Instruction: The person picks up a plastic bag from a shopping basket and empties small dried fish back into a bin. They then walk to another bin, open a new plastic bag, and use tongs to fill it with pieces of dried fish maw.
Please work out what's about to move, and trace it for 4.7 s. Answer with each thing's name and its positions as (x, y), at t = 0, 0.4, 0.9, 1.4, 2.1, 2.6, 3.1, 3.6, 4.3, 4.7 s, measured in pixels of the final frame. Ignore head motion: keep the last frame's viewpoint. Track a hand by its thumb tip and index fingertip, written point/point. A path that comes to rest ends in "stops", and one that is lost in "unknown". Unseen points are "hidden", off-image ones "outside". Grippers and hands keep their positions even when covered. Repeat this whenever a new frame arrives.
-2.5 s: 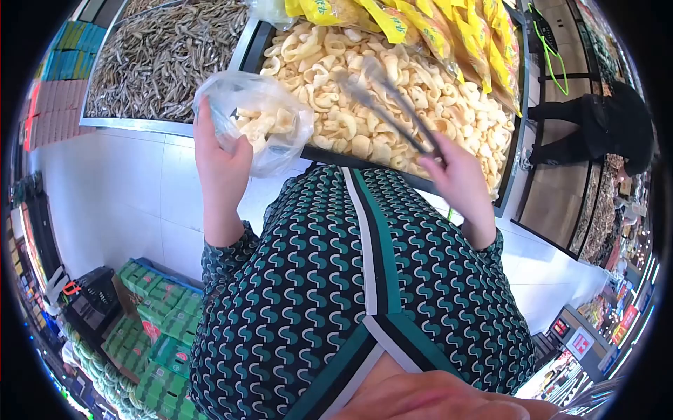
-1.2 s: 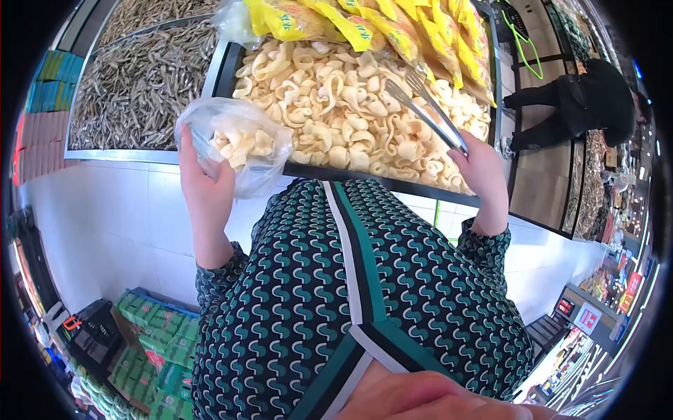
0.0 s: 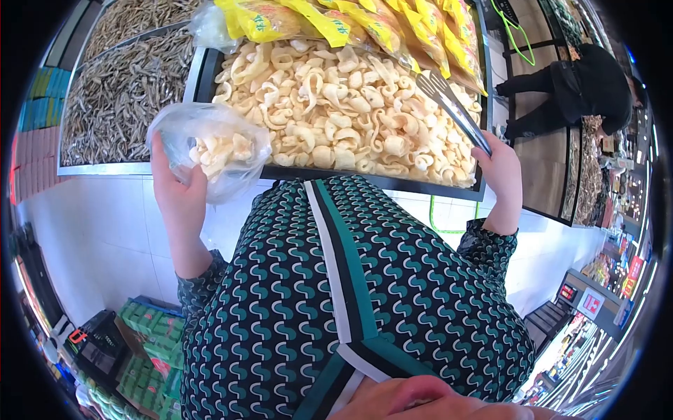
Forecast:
clear plastic bag of fish maw: (212, 150) (210, 147) (210, 148) (207, 144) (188, 151) (160, 187) (207, 273) (196, 277) (186, 204) (185, 179)
metal tongs: (454, 112) (459, 149) (445, 141) (327, 137) (319, 108) (386, 135) (367, 169) (219, 180) (285, 141) (283, 103)
left hand: (193, 166)/(160, 133) (188, 168)/(154, 133) (192, 170)/(158, 136) (201, 162)/(164, 124) (179, 167)/(143, 135) (126, 227)/(86, 191) (174, 303)/(116, 264) (175, 304)/(134, 268) (173, 224)/(140, 185) (168, 200)/(129, 155)
right hand: (476, 151)/(479, 134) (484, 186)/(484, 170) (471, 181)/(471, 164) (378, 184)/(370, 159) (353, 160)/(355, 132) (405, 188)/(402, 166) (360, 225)/(361, 217) (244, 254)/(244, 239) (294, 161)/(294, 172) (287, 121)/(291, 126)

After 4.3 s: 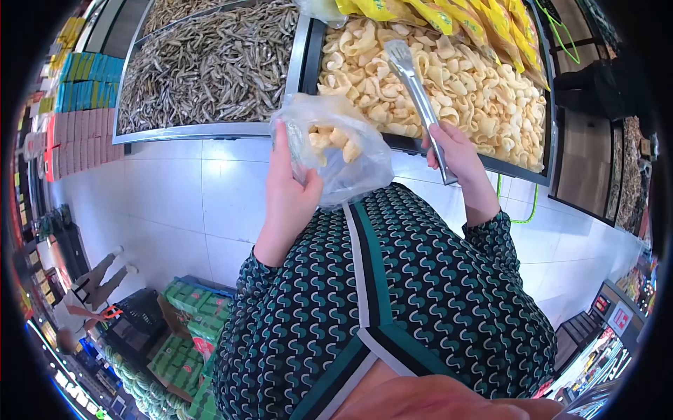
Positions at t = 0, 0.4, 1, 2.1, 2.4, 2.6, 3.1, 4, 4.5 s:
clear plastic bag of fish maw: (332, 147) (356, 114) (356, 82) (351, 84) (356, 89) (357, 87) (341, 98) (317, 96) (291, 90)
metal tongs: (421, 105) (405, 76) (448, 89) (418, 80) (434, 71) (429, 80) (462, 111) (445, 65) (410, 93)
long piece of dried fish maw: hidden (371, 41) (382, 31) (352, 91) (352, 97) (355, 98) (347, 107) (332, 102) (301, 93)
left hand: (307, 170)/(277, 121) (328, 134)/(296, 77) (313, 84)/(290, 33) (319, 102)/(271, 59) (334, 103)/(289, 62) (338, 99)/(295, 59) (309, 108)/(266, 72) (277, 113)/(232, 82) (243, 108)/(210, 86)
right hand: (431, 123)/(425, 134) (409, 91)/(409, 97) (480, 135)/(469, 118) (443, 106)/(442, 100) (469, 105)/(461, 97) (484, 117)/(470, 93) (496, 133)/(491, 116) (490, 103)/(480, 72) (451, 119)/(443, 92)

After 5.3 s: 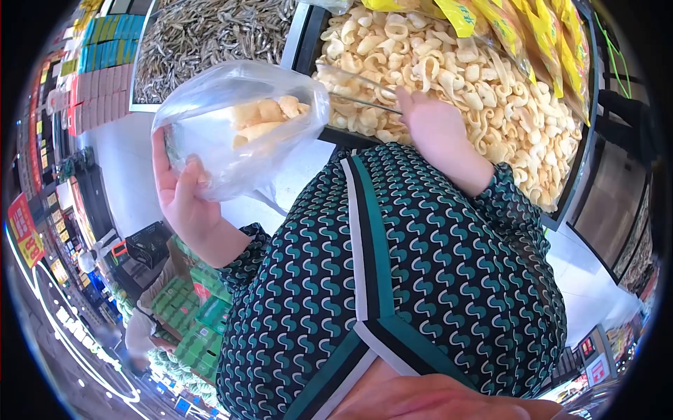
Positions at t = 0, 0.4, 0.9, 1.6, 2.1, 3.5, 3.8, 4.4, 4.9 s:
clear plastic bag of fish maw: (244, 126) (275, 117) (283, 122) (283, 126) (281, 122) (283, 122) (282, 128) (270, 133) (273, 138)
metal tongs: (363, 89) (418, 74) (337, 121) (417, 52) (419, 64) (427, 93) (330, 131) (383, 74) (363, 79)
long piece of dried fish maw: (258, 132) (276, 132) hidden hidden hidden hidden hidden hidden hidden
left hand: (192, 159)/(166, 128) (232, 141)/(200, 101) (254, 149)/(217, 98) (244, 149)/(205, 108) (247, 145)/(208, 104) (248, 145)/(213, 101) (247, 156)/(207, 109) (229, 163)/(193, 124) (227, 162)/(191, 129)
right hand: (410, 120)/(405, 92) (459, 125)/(457, 98) (406, 161)/(390, 123) (442, 89)/(454, 80) (465, 120)/(457, 105) (486, 159)/(478, 124) (416, 162)/(403, 120) (427, 104)/(429, 78) (401, 113)/(406, 87)

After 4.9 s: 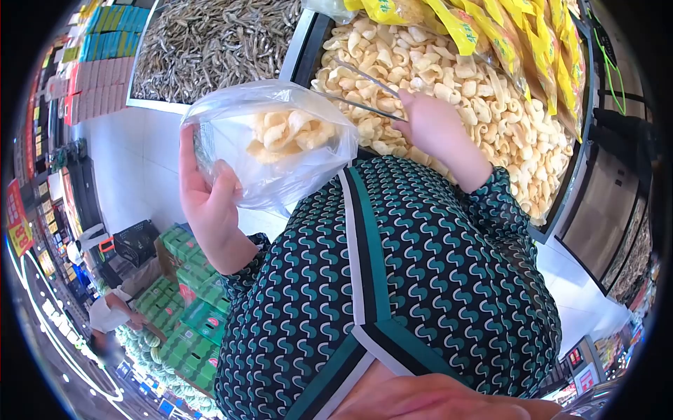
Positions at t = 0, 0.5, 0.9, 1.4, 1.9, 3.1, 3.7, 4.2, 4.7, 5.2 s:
clear plastic bag of fish maw: (273, 144) (275, 141) (279, 138) (276, 130) (281, 140) (283, 140) (285, 140) (285, 152) (270, 166) (284, 198)
metal tongs: (363, 90) (369, 90) (391, 84) (338, 124) (422, 83) (386, 103) (373, 129) (403, 143) (352, 92) (385, 123)
left hand: (227, 165)/(192, 128) (229, 166)/(196, 125) (239, 159)/(205, 116) (249, 153)/(216, 105) (243, 164)/(207, 117) (248, 163)/(211, 117) (256, 162)/(224, 115) (255, 171)/(226, 119) (235, 192)/(204, 141) (248, 213)/(219, 160)
right hand: (398, 125)/(404, 100) (408, 116)/(413, 105) (425, 120)/(424, 107) (406, 167)/(393, 133) (457, 122)/(460, 105) (420, 132)/(422, 117) (439, 178)/(429, 145) (444, 209)/(452, 166) (342, 158)/(361, 131) (366, 197)/(387, 166)

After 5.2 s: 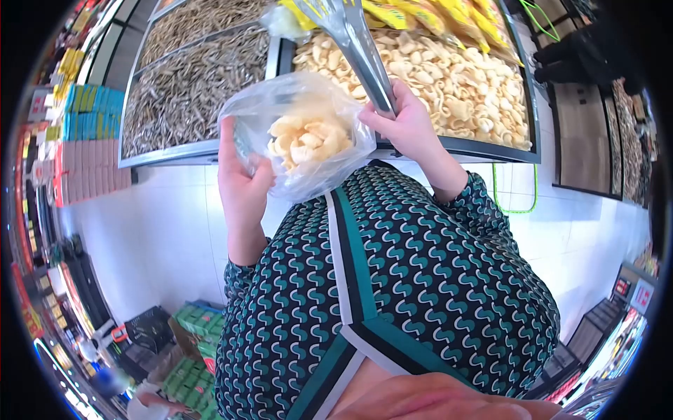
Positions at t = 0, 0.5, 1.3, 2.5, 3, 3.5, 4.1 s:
clear plastic bag of fish maw: (300, 136) (339, 99) (413, 105) (487, 122) (512, 117) (523, 114) (519, 111)
metal tongs: (360, 52) (513, 91) (509, 77) (531, 123) (525, 113) (543, 111) (516, 106)
small white piece of dried fish maw: hidden hidden hidden (507, 95) (507, 95) (486, 122) (493, 128)
left hand: (267, 162)/(236, 120) (311, 123)/(273, 81) (403, 118)/(362, 78) (485, 136)/(455, 88) (516, 126)/(491, 89) (528, 128)/(504, 88) (523, 124)/(496, 85)
right hand: (367, 111)/(374, 91) (517, 120)/(522, 116) (537, 99)/(534, 87) (549, 148)/(547, 136) (544, 137)/(540, 128) (564, 131)/(561, 111) (539, 120)/(535, 106)

